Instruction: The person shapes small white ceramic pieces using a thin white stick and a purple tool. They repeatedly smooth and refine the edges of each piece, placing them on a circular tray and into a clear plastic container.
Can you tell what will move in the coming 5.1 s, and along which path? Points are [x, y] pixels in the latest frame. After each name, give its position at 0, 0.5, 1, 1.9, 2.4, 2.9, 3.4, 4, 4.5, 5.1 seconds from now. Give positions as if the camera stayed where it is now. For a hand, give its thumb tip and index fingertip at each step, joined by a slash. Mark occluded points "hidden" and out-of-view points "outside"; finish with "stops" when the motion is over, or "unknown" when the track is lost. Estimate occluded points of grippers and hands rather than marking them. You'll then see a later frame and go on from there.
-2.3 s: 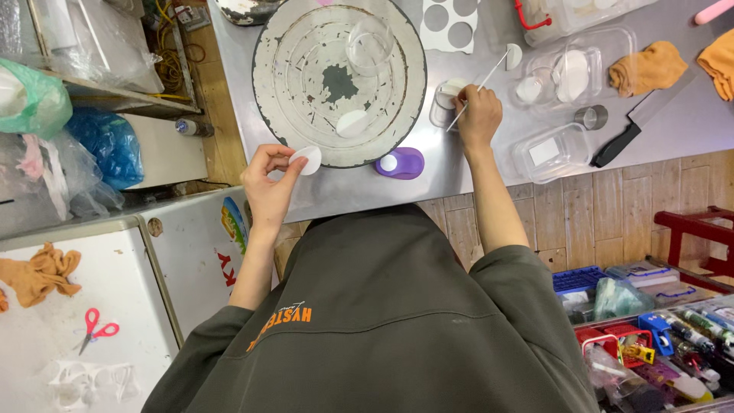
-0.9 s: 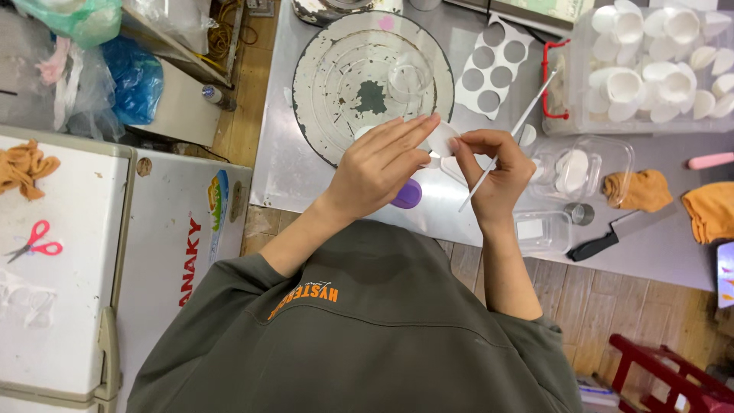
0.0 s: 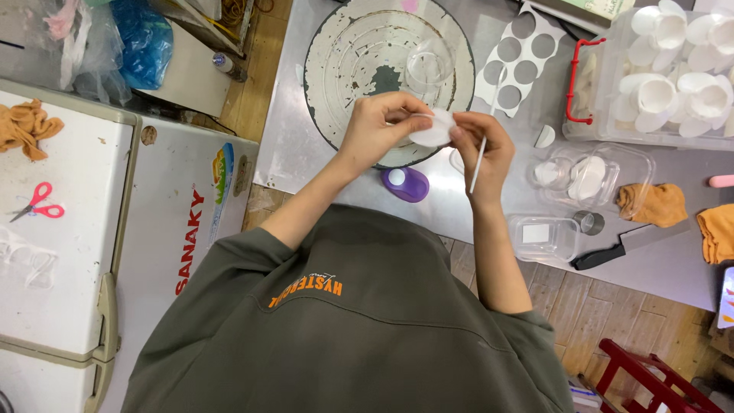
thin white brush: [479, 158] [466, 152] [505, 150] [484, 162] [483, 154] [457, 145] [492, 159] [496, 186] [497, 145] [459, 43]
white paper disc: [428, 131] [413, 129] [415, 133] [422, 141] [429, 146] [435, 171] [445, 153] [436, 168] [392, 148] [354, 135]
white paper disc: [443, 122] [427, 129] [453, 142] [435, 147] hidden hidden hidden hidden hidden hidden
left hand: [425, 123]/[425, 115] [414, 121]/[413, 114] [418, 121]/[420, 112] [436, 141]/[444, 120] [425, 141]/[441, 122] [411, 149]/[430, 141] [428, 179]/[433, 155] [416, 191]/[421, 157] [378, 164]/[383, 142] [331, 143]/[341, 138]
right hand: [454, 131]/[458, 119] [440, 130]/[438, 123] [466, 142]/[473, 138] [440, 151]/[454, 139] [450, 149]/[454, 146] [474, 167]/[456, 163] [451, 157]/[461, 137] [425, 181]/[449, 174] [485, 153]/[477, 120] [433, 48]/[440, 49]

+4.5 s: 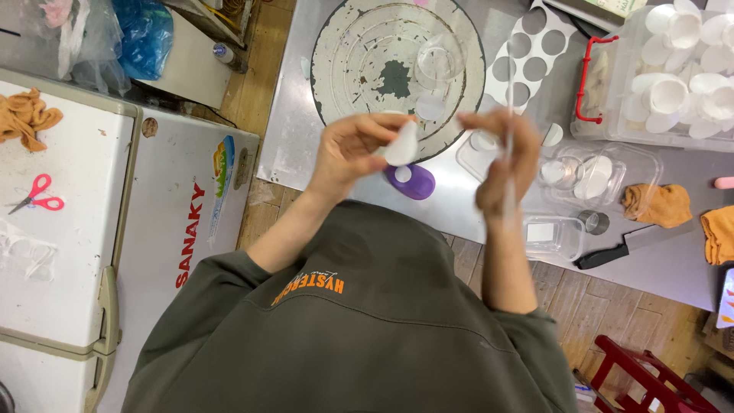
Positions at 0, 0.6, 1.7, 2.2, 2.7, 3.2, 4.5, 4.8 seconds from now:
thin white brush: [509, 143] [469, 40] [547, 184] [523, 74] [517, 98] [469, 147] [536, 148] [530, 148]
white paper disc: [401, 145] [362, 130] [419, 159] [400, 129] [376, 126] [381, 132] [500, 138] [490, 136]
left hand: [387, 160]/[392, 138] [339, 138]/[348, 133] [387, 157]/[399, 151] [388, 155]/[383, 102] [370, 139]/[392, 85] [367, 130]/[401, 90] [436, 97]/[434, 98] [445, 103]/[432, 100]
right hand: [498, 151]/[489, 118] [442, 44]/[449, 45] [557, 200]/[520, 163] [495, 74]/[506, 80] [473, 91]/[469, 93] [442, 136]/[432, 134] [506, 144]/[523, 149] [496, 139]/[516, 148]

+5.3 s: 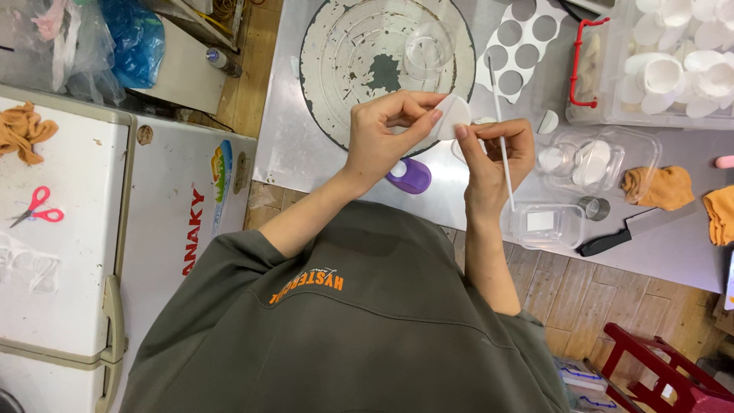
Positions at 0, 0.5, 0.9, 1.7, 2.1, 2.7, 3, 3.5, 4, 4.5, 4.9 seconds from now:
thin white brush: [501, 135] [501, 136] [499, 134] [495, 117] [469, 127] [456, 129] [440, 127] [450, 113] [519, 132] [523, 134] [499, 150]
white paper disc: [452, 117] [453, 117] [458, 113] [423, 132] [400, 99] [381, 84] [372, 77] stops
white paper disc: hidden hidden hidden hidden [383, 118] [383, 117] [390, 120] [408, 131] [406, 125] [412, 125] [443, 130]
white paper disc: hidden hidden hidden hidden hidden [484, 127] [484, 127] [484, 127] [484, 127] [488, 129] [454, 143]
left hand: [433, 113]/[428, 124] [436, 118]/[432, 127] [439, 127]/[438, 128] [442, 129]/[428, 91] [391, 95]/[392, 92] [379, 139]/[381, 110] [384, 131]/[381, 112] [406, 140]/[407, 124] [402, 118]/[399, 113] [405, 121]/[405, 117] [431, 134]/[442, 125]
right hand: [462, 127]/[486, 135] [460, 127]/[482, 136] [459, 124]/[479, 137] [451, 123]/[483, 129] [442, 109]/[455, 113] [442, 122]/[433, 123] [414, 130]/[418, 118] [420, 127]/[424, 113] [490, 129]/[496, 125] [489, 135]/[502, 133] [456, 145]/[468, 135]

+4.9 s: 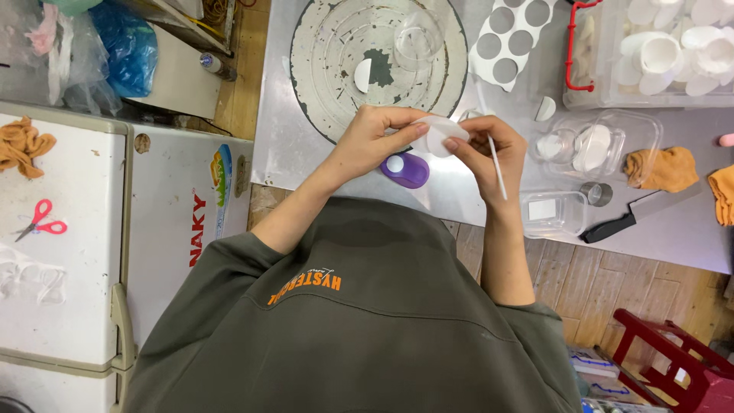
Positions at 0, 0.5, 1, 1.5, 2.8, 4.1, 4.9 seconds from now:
thin white brush: [491, 143] [473, 138] [465, 136] [453, 130] [478, 140] [437, 28] [495, 156]
white paper disc: [434, 126] [409, 125] [420, 135] [416, 139] [427, 140] [337, 133] [381, 153]
white paper disc: [445, 139] [427, 143] hidden hidden hidden hidden hidden
left hand: [421, 130]/[432, 120] [417, 130]/[412, 118] [432, 143]/[445, 103] [421, 143]/[431, 100] [411, 172]/[415, 143] [310, 142]/[324, 133] [347, 154]/[367, 147]
right hand: [448, 140]/[460, 129] [437, 151]/[445, 140] [438, 147]/[444, 138] [438, 155]/[439, 141] [443, 141]/[451, 135] [414, 35]/[420, 45] [478, 172]/[449, 144]

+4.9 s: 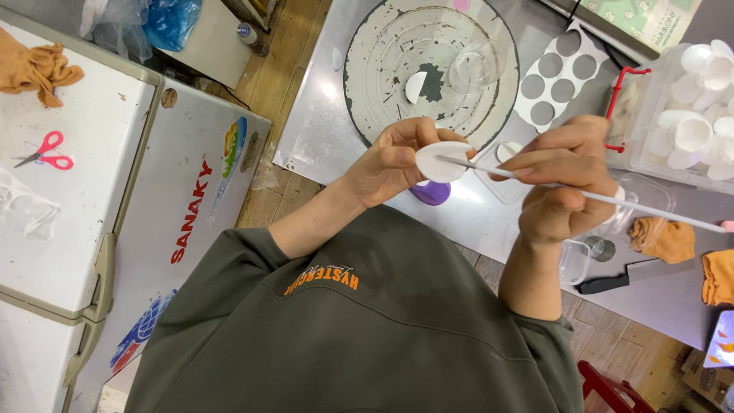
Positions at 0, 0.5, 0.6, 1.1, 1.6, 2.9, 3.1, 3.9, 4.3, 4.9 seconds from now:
thin white brush: [579, 193] [450, 92] [431, 90] [444, 113] [519, 200] [513, 167] [495, 152] [541, 68] [548, 107] [529, 182]
white paper disc: [415, 87] [415, 87] [413, 82] [428, 111] [453, 159] hidden hidden hidden hidden hidden
white paper disc: [443, 162] [357, 105] [349, 110] [402, 118] [424, 152] [433, 160] [421, 148] [411, 157] [416, 141] [429, 150]
left hand: [413, 154]/[429, 152] [337, 113]/[349, 91] [327, 117]/[338, 95] [380, 124]/[387, 94] [402, 161]/[415, 133] [426, 156]/[423, 151] [430, 152]/[422, 143] [405, 154]/[409, 139] [408, 130]/[416, 126] [420, 137]/[432, 129]
right hand: [565, 204]/[526, 170] [427, 94]/[441, 90] [411, 90]/[428, 87] [417, 125]/[430, 119] [467, 168]/[470, 174] [440, 165]/[451, 160] [432, 170]/[454, 146] [514, 60]/[509, 59] [509, 81]/[511, 81] [512, 174]/[518, 168]

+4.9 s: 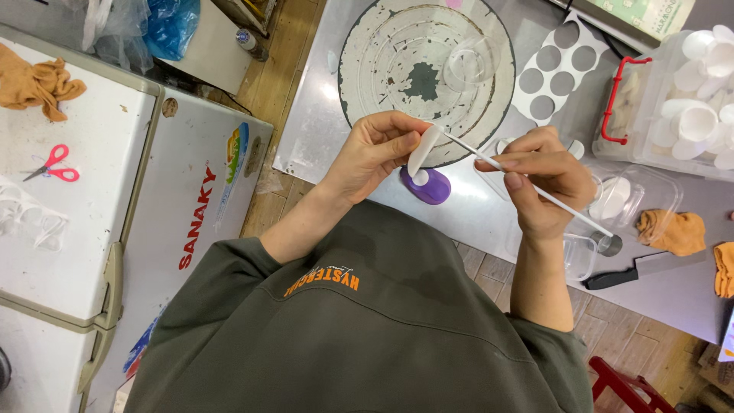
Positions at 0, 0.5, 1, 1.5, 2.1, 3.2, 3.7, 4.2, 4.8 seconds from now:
thin white brush: [522, 179] [549, 203] [522, 183] [526, 174] [516, 174] [513, 170] stops
white paper disc: [422, 150] [426, 144] [487, 153] [491, 156] [477, 154] [467, 139] stops
white paper half-disc: [430, 133] [430, 133] [430, 133] [429, 131] [424, 105] stops
left hand: [413, 138]/[424, 129] [417, 132]/[431, 126] [442, 144]/[445, 130] [421, 131]/[430, 118] [418, 102]/[423, 93] [450, 140]/[458, 127] [451, 140]/[459, 127] [450, 140]/[458, 127] [450, 142]/[456, 133]
right hand: [504, 171]/[510, 165] [502, 178]/[488, 161] [494, 153]/[494, 148] [501, 157]/[505, 148] [485, 154]/[494, 146] [470, 145]/[485, 147] stops

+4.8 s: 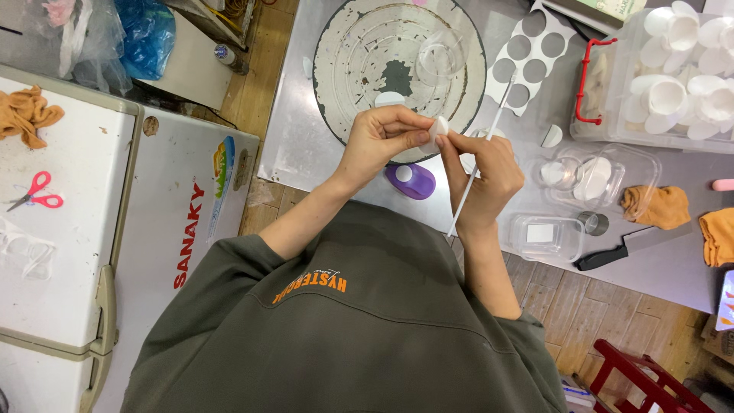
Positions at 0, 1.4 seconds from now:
thin white brush: [481, 157] [492, 174]
white paper disc: [438, 130] [452, 166]
left hand: [423, 136]/[428, 126] [441, 190]/[471, 144]
right hand: [440, 136]/[453, 139] [465, 158]/[457, 155]

